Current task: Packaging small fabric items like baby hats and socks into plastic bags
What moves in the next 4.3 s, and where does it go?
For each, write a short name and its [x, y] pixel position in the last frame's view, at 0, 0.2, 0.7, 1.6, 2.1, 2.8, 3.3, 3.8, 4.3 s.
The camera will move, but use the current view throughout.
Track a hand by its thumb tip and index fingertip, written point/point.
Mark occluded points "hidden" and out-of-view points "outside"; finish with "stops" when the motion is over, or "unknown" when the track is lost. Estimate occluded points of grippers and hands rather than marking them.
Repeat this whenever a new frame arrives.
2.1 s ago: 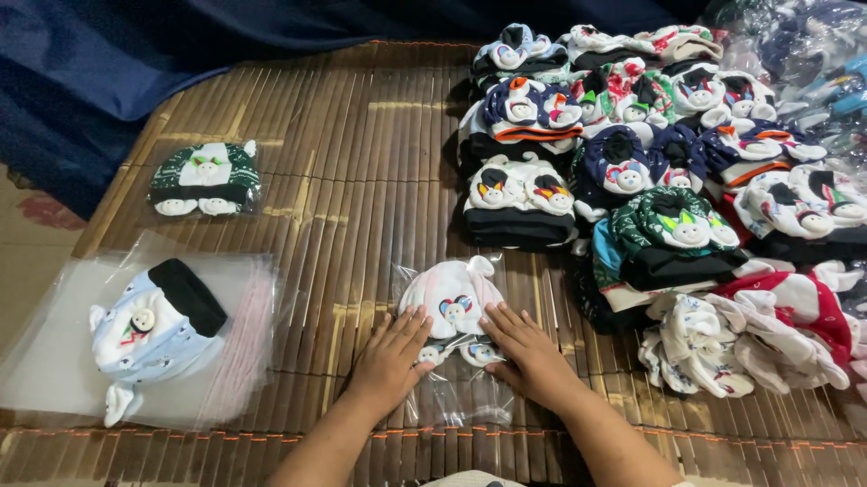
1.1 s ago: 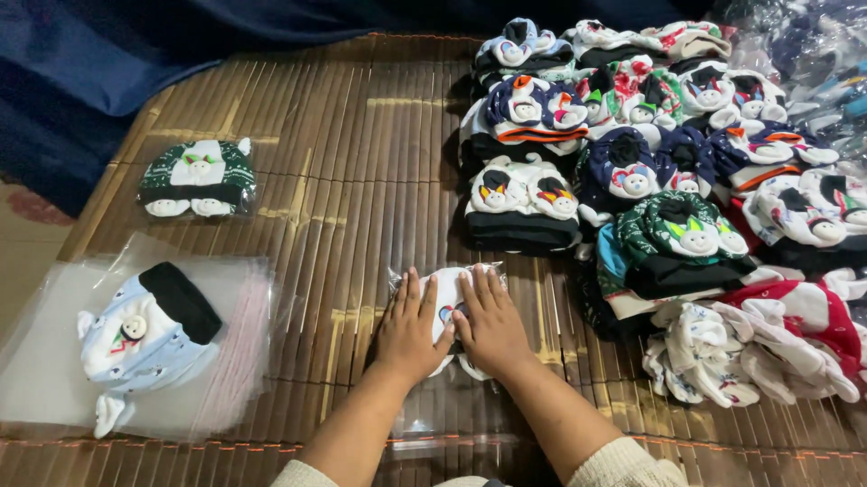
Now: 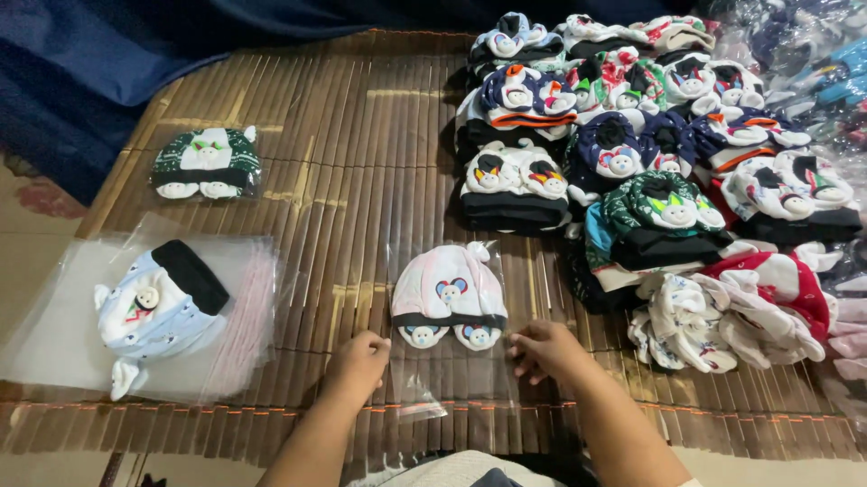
pink baby hat and socks set in clear plastic bag: [450, 298] [449, 299] [450, 300] [446, 298] [447, 296] [451, 271] [450, 299] stops
left hand: [386, 347]/[385, 354] [391, 351]/[390, 355] [390, 353]/[391, 351] [384, 346]/[387, 344] [384, 340]/[387, 339] [383, 327]/[384, 335] [395, 346]/[394, 344] stops
right hand: [515, 338]/[512, 344] [510, 345]/[512, 348] [515, 347]/[516, 346] [515, 339]/[514, 338] [517, 336]/[516, 335] [526, 327]/[526, 324] [512, 346]/[520, 344] stops

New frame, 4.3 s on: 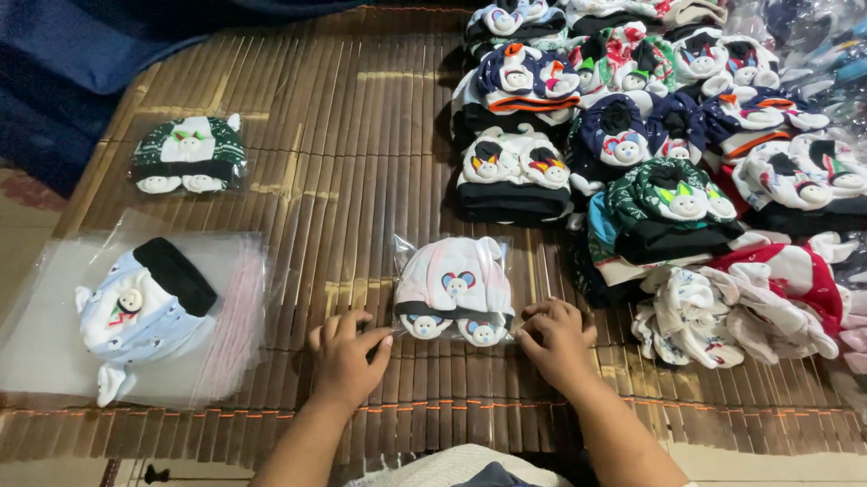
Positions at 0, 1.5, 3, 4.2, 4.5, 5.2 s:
pink baby hat and socks set in clear plastic bag: [454, 291] [447, 305] stops
left hand: [388, 342]/[389, 335] [383, 325]/[375, 326] [446, 302]/[447, 263] [442, 302]/[445, 264] [443, 304]/[443, 265] [432, 281]/[424, 246]
right hand: [520, 334]/[524, 335] [516, 317]/[522, 320] [451, 303]/[454, 266] [448, 300]/[451, 266] [450, 302]/[452, 269] [465, 282]/[458, 253]

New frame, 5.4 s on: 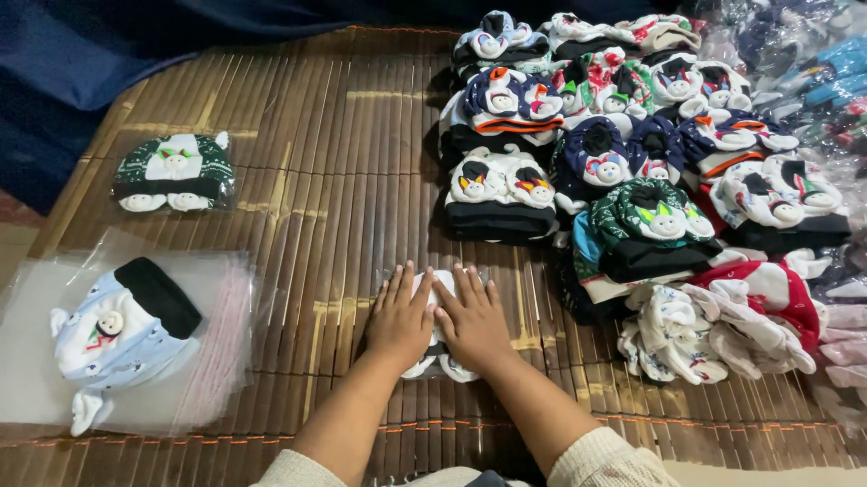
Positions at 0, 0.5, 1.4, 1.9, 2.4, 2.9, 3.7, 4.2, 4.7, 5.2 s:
pink baby hat and socks set in clear plastic bag: [436, 323] [434, 323] [440, 324] [437, 323] [436, 324] [438, 328] [441, 330] [437, 344] [432, 345] [439, 331]
left hand: [431, 309]/[430, 270] [430, 310]/[429, 272] [433, 326]/[432, 280] [440, 323]/[429, 283] [431, 325]/[428, 282] [421, 309]/[403, 271] [393, 384]/[422, 412] [374, 349]/[416, 348] [393, 365]/[396, 339] [392, 367]/[397, 336]
right hand: [437, 313]/[434, 282] [438, 313]/[432, 279] [439, 320]/[445, 284] [440, 322]/[441, 283] [438, 318]/[435, 285] [456, 307]/[455, 272] [451, 387]/[428, 343] [456, 405]/[430, 362] [467, 367]/[479, 325] [497, 342]/[474, 340]

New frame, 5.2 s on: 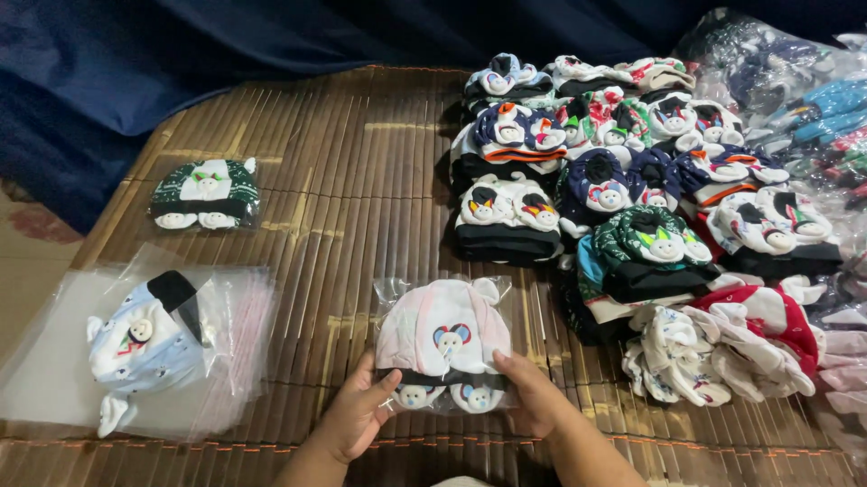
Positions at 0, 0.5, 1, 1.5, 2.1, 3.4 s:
pink baby hat and socks set in clear plastic bag: [443, 344] [440, 348] [388, 290] [217, 168] [202, 188] [218, 182]
left hand: [397, 378]/[402, 349] [394, 382]/[388, 347] [344, 320]/[340, 284] [174, 183]/[166, 161] [140, 206]/[122, 191] [464, 265]/[451, 245]
right hand: [498, 357]/[476, 356] [487, 369]/[477, 353] [481, 377]/[484, 351] [464, 395]/[478, 354] [460, 397]/[474, 354] [472, 362]/[488, 333]

